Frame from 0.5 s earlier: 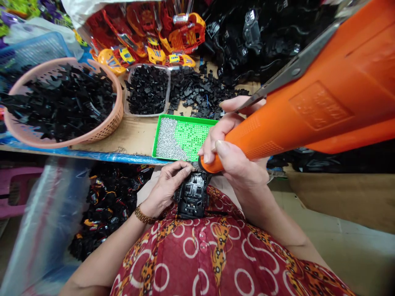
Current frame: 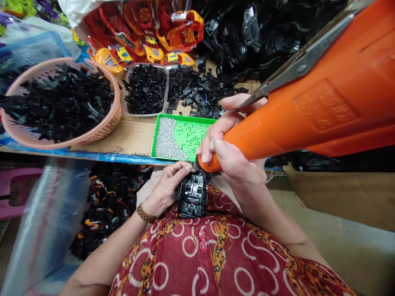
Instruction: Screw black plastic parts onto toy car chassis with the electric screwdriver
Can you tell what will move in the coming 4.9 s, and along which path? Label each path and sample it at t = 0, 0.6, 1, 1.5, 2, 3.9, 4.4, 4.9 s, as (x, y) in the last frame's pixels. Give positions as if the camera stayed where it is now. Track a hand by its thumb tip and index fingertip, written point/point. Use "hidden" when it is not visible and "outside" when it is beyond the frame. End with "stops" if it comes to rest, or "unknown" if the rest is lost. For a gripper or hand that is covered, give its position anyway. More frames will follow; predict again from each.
orange electric screwdriver: (304, 111) (306, 112) (305, 112) (304, 113) (302, 114) (290, 120) (327, 126) (319, 121)
left hand: (196, 166)/(192, 172) (199, 168)/(195, 171) (197, 168)/(194, 171) (199, 167)/(196, 172) (185, 173)/(196, 177) (189, 165)/(198, 167) (183, 168)/(187, 171) unknown

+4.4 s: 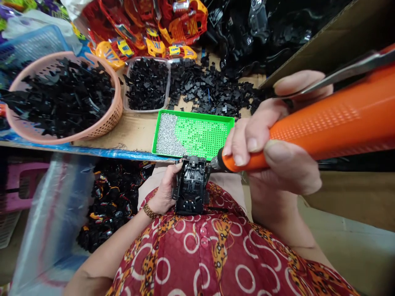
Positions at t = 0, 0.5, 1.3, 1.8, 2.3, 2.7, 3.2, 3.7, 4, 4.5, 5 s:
orange electric screwdriver: (333, 123) (326, 118) (310, 110) (343, 92) outside outside stops
yellow and red toy car with black chassis: (191, 186) (192, 184) (192, 181) (194, 178) (187, 161) (187, 158) (133, 179) (130, 182) (133, 181) (141, 184) (141, 182)
right hand: (258, 146)/(284, 91) (242, 149)/(252, 94) (232, 142)/(245, 97) (245, 131)/(254, 87) (245, 108)/(297, 49) (181, 163)/(181, 144) (115, 121)/(119, 119) (98, 111)/(93, 104) (101, 113)/(97, 109) (92, 101)/(93, 105) (93, 117)/(93, 117)

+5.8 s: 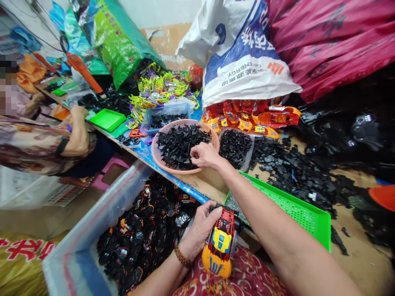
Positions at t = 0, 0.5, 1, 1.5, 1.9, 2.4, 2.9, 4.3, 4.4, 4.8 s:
yellow and red toy car with black chassis: (221, 240) (218, 238) (217, 235) (213, 228) (231, 246) (248, 255) (256, 261) (271, 277) (272, 278) (274, 280)
black plastic spoiler: hidden hidden (202, 151) (208, 167) (234, 195) (244, 199) (279, 213) (275, 236) (276, 236) (278, 242)
left hand: (224, 208)/(221, 213) (222, 207)/(217, 212) (221, 206)/(221, 199) (213, 188)/(217, 193) (244, 211)/(246, 209) (263, 217)/(248, 219) (269, 246)/(262, 225) (278, 247)/(268, 242) (280, 249)/(270, 245) (282, 253)/(271, 247)
right hand: (194, 159)/(192, 161) (196, 158)/(193, 160) (193, 144)/(197, 146) (208, 162)/(210, 162) (237, 194)/(232, 194) (247, 203)/(249, 205) (275, 214)/(283, 220) (283, 244)/(300, 256) (283, 245)/(303, 258) (286, 251)/(311, 263)

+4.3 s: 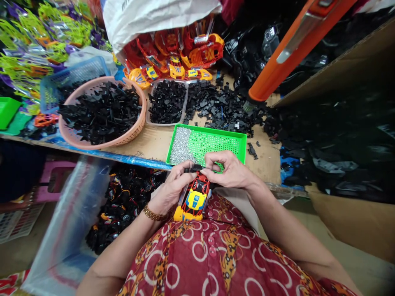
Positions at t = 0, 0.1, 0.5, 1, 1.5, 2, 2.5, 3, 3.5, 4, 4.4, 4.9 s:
orange electric screwdriver: (295, 43) (295, 43) (295, 43) (295, 43) (295, 43) (295, 43) (295, 43) (295, 43) (295, 43) hidden hidden (321, 93)
yellow and red toy car with black chassis: (194, 197) (195, 198) (195, 199) (196, 202) (195, 203) (190, 199) (189, 202) (185, 202) (177, 199) (169, 196) (176, 194) (187, 190)
black plastic spoiler: (197, 168) (198, 167) (197, 171) (203, 174) (204, 174) (195, 171) (193, 175) (188, 173) (175, 170) (159, 170) (171, 164) (189, 163)
left hand: (199, 174)/(195, 174) (200, 175)/(196, 176) (201, 177)/(197, 177) (204, 180)/(198, 182) (202, 181)/(195, 185) (194, 178)/(187, 180) (202, 184)/(191, 181) (192, 182)/(181, 183) (183, 173)/(175, 171) (168, 174)/(161, 172) (177, 170)/(171, 171) (197, 167)/(188, 167)
right hand: (202, 171)/(215, 174) (203, 171)/(216, 174) (203, 174)/(219, 174) (205, 177)/(221, 178) (206, 182)/(207, 176) (202, 180)/(199, 174) (202, 184)/(202, 180) (195, 182)/(193, 179) (388, 88)/(373, 87) (315, 16)/(311, 7) (293, 40)/(309, 4) (243, 123)/(253, 109)

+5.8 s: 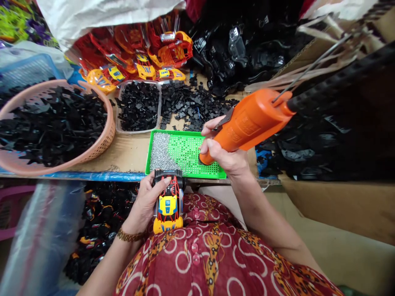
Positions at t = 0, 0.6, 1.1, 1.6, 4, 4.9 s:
orange electric screwdriver: (246, 125) (241, 128) (245, 122) (296, 102) (308, 131) (310, 117)
yellow and red toy car with black chassis: (168, 203) (168, 203) (167, 203) (176, 206) (183, 212) (185, 211)
black plastic spoiler: (167, 173) (168, 174) (164, 173) (175, 176) (181, 181) (183, 178)
left hand: (173, 177)/(169, 178) (174, 178)/(169, 178) (170, 180)/(165, 178) (181, 184)/(174, 181) (190, 187)/(183, 185) unknown
right hand: (198, 141)/(211, 127) (196, 147)/(208, 134) (197, 143)/(209, 129) (226, 139)/(235, 119) (236, 188)/(238, 151) unknown

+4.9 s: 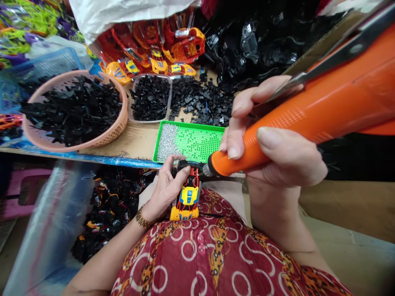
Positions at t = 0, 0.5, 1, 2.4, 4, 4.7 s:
orange electric screwdriver: hidden hidden hidden (309, 120) hidden (329, 107)

